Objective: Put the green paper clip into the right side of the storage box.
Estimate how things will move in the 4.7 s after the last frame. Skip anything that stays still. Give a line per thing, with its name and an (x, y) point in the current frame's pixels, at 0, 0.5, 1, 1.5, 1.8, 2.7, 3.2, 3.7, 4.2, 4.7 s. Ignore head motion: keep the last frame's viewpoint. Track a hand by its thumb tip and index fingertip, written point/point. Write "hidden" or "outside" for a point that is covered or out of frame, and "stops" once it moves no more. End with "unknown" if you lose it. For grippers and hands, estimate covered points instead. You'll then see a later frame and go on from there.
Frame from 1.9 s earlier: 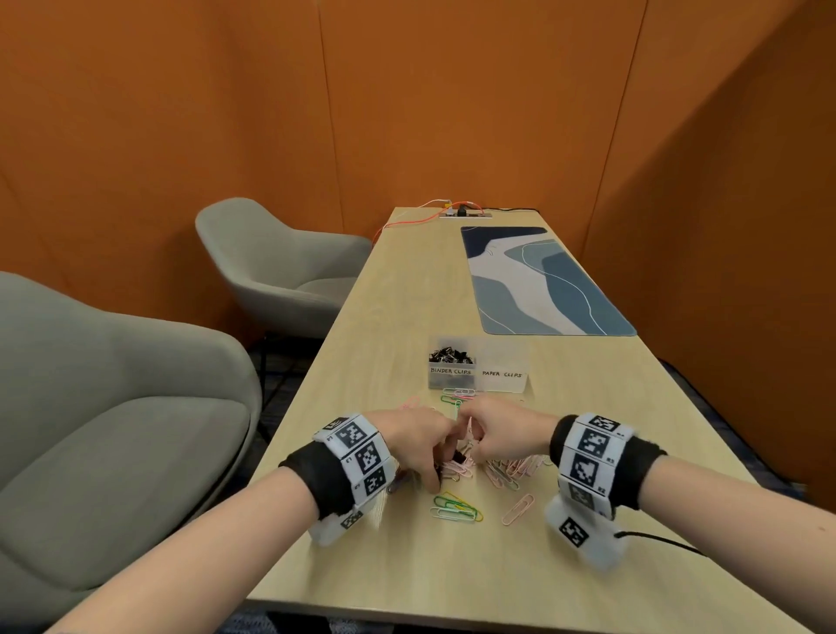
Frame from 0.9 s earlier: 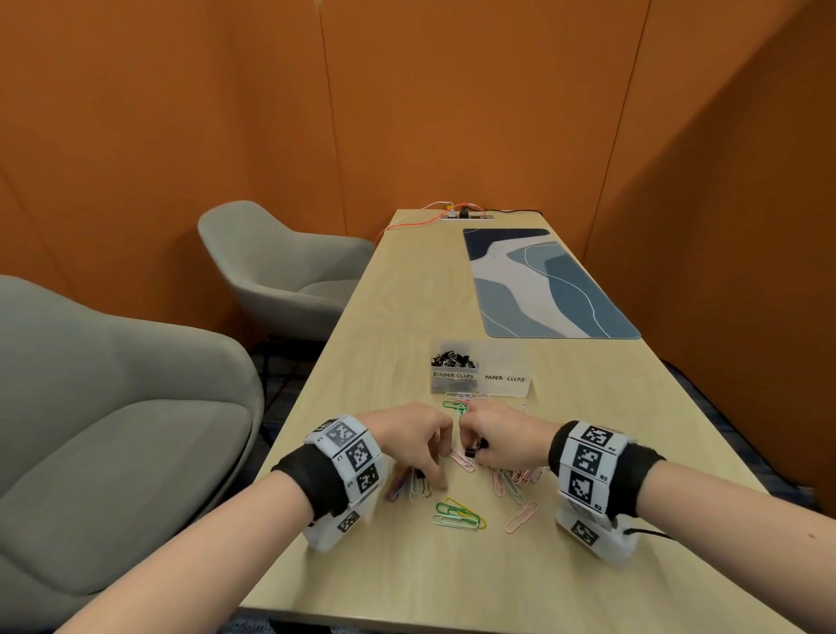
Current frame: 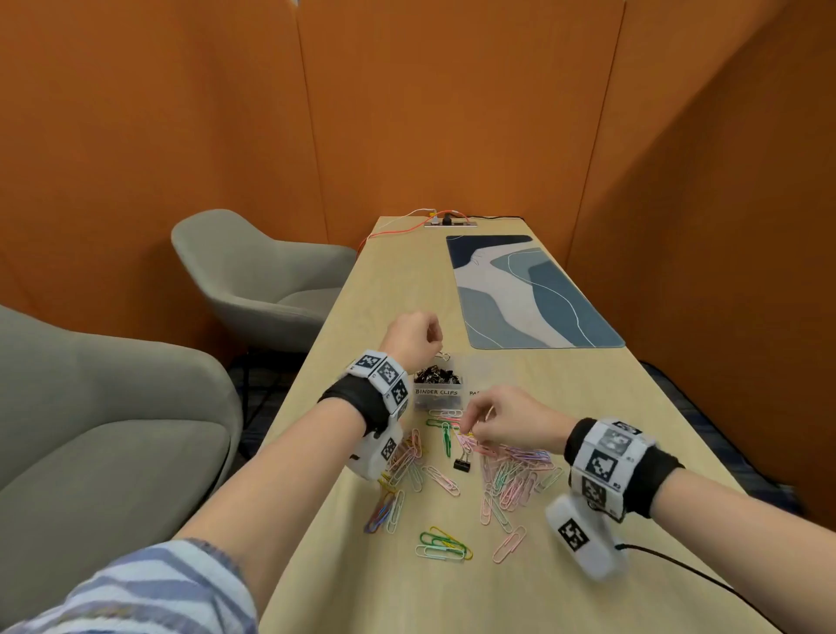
black binder clip: (452, 395) (449, 358) (500, 358) (488, 390) (492, 385) (499, 363) (435, 369) hidden hidden hidden
black binder clip: (462, 464) (462, 464) (462, 464) (462, 464) (462, 464) (462, 464) (462, 464) (462, 465) (451, 410) (443, 366)
left hand: (434, 343)/(438, 343) (441, 422)/(451, 422) (460, 461)/(466, 446) (444, 374)/(436, 366) (442, 372)/(438, 368) (472, 350)/(473, 351) (378, 411)/(377, 412) (431, 455)/(415, 423) (449, 448)/(422, 413) (411, 438)/(413, 421)
right hand: (476, 429)/(463, 433) (462, 367)/(443, 354) (509, 365)/(490, 355) (495, 392)/(482, 384) (501, 388)/(487, 380) (506, 368)/(497, 357) (455, 361)/(433, 363) (475, 462)/(465, 450) (474, 448)/(473, 445) (453, 356)/(442, 355)

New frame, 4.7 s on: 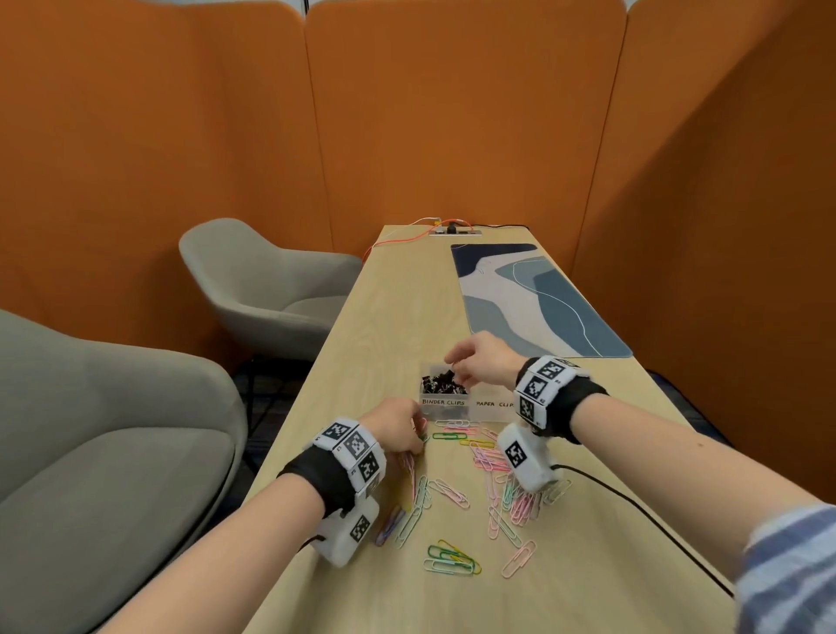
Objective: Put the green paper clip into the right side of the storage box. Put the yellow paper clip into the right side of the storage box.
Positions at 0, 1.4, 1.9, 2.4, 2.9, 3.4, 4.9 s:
green paper clip: hidden (475, 373) (496, 371) hidden hidden hidden hidden
small bunch of pink paper clips: hidden (519, 444) (541, 446) (524, 384) (486, 387) stops
bunch of purple paper clips: hidden (529, 481) (529, 481) (529, 481) (529, 481) (529, 481) (489, 467)
left hand: (418, 448)/(420, 431) (457, 381)/(470, 370) (489, 372)/(488, 371) (489, 343)/(499, 351) (416, 397)/(418, 402) (419, 527)/(402, 450) (467, 495)/(454, 450)
right hand: (460, 366)/(449, 364) (517, 442)/(511, 434) (535, 442)/(529, 433) (522, 379)/(518, 373) (494, 368)/(490, 374) (462, 444)/(453, 430) (492, 483)/(482, 455)

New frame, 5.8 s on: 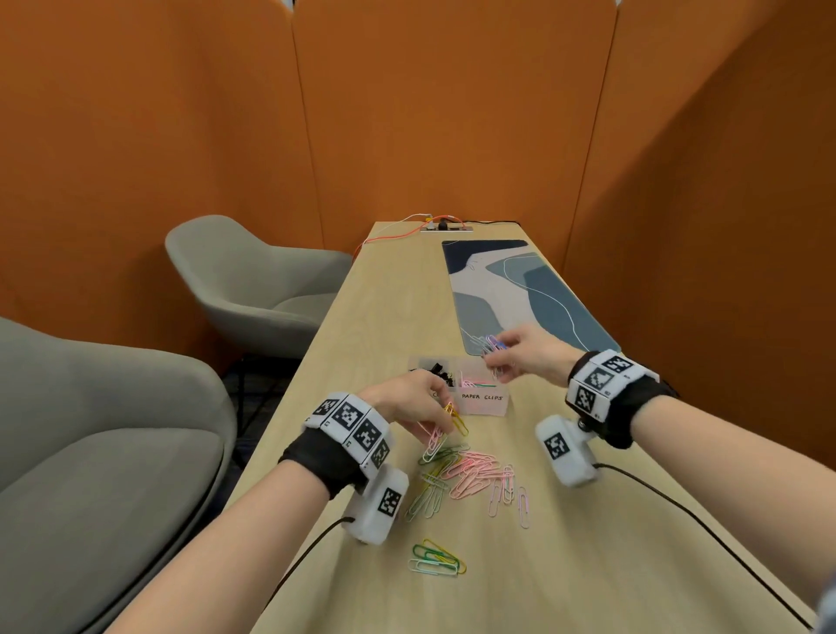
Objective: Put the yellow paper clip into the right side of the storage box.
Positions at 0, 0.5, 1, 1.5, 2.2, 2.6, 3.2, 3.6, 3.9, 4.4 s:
bunch of purple paper clips: (494, 346) (486, 383) hidden hidden hidden hidden hidden hidden hidden hidden
bunch of yellow and pink paper clips: (444, 426) (469, 375) (486, 383) (486, 383) (486, 383) (486, 383) (486, 383) (486, 383) hidden hidden
bunch of green and yellow paper clips: (436, 558) (436, 558) (436, 558) (436, 558) (465, 494) (453, 487) (449, 438) (448, 425) (459, 407) (484, 353)
large bunch of pink paper clips: (475, 473) (475, 473) (475, 473) (455, 481) (496, 504) (474, 490) (485, 424) (479, 352) (470, 380) hidden
left hand: (445, 428)/(450, 410) (477, 375)/(470, 358) (480, 361)/(473, 360) (416, 499)/(377, 476) (465, 532)/(443, 456) (446, 502)/(451, 474) (440, 458)/(446, 440) (437, 442)/(442, 427) (450, 422)/(454, 408) (483, 376)/(477, 367)
right hand: (488, 364)/(488, 360) (514, 367)/(496, 365) (505, 452)/(496, 445) (440, 526)/(423, 459) (507, 535)/(472, 455) (485, 485)/(479, 473) (489, 438)/(495, 439) (480, 365)/(483, 362) (491, 375)/(485, 377) (533, 467)/(525, 448)

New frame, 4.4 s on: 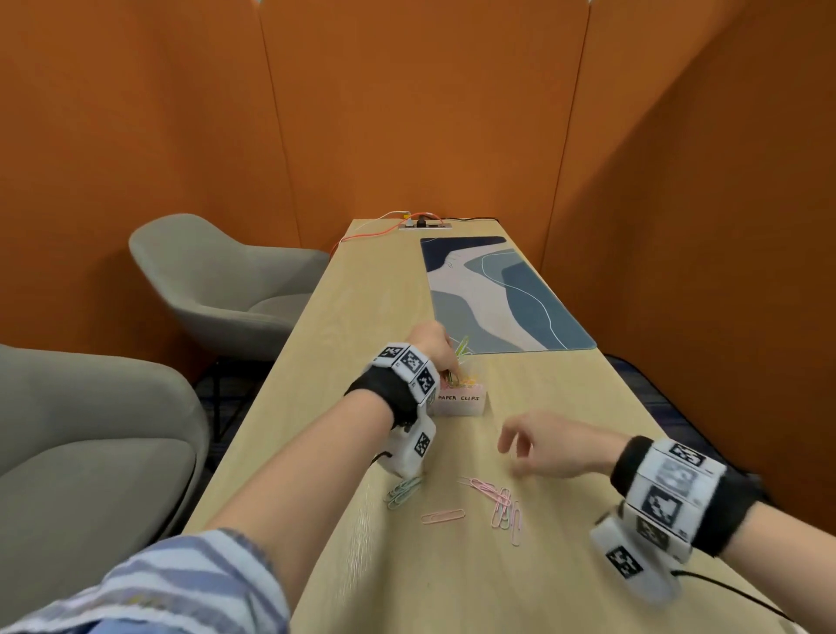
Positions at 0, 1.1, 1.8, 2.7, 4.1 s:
bunch of green and yellow paper clips: (458, 353) (459, 383) stops
loose bunch of pink paper clips: (500, 503) (491, 496) (474, 452) (454, 381) (454, 381)
pink paper clip: (443, 516) (444, 493) (445, 494) (445, 494) (446, 482)
left hand: (458, 377)/(452, 367) (415, 475)/(426, 473) (405, 459)/(420, 462) (432, 348)/(447, 348) (411, 433)/(425, 436)
right hand: (508, 469)/(500, 450) (491, 495)/(477, 496) (478, 459)/(476, 453) (487, 448)/(491, 444) (467, 480)/(463, 480)

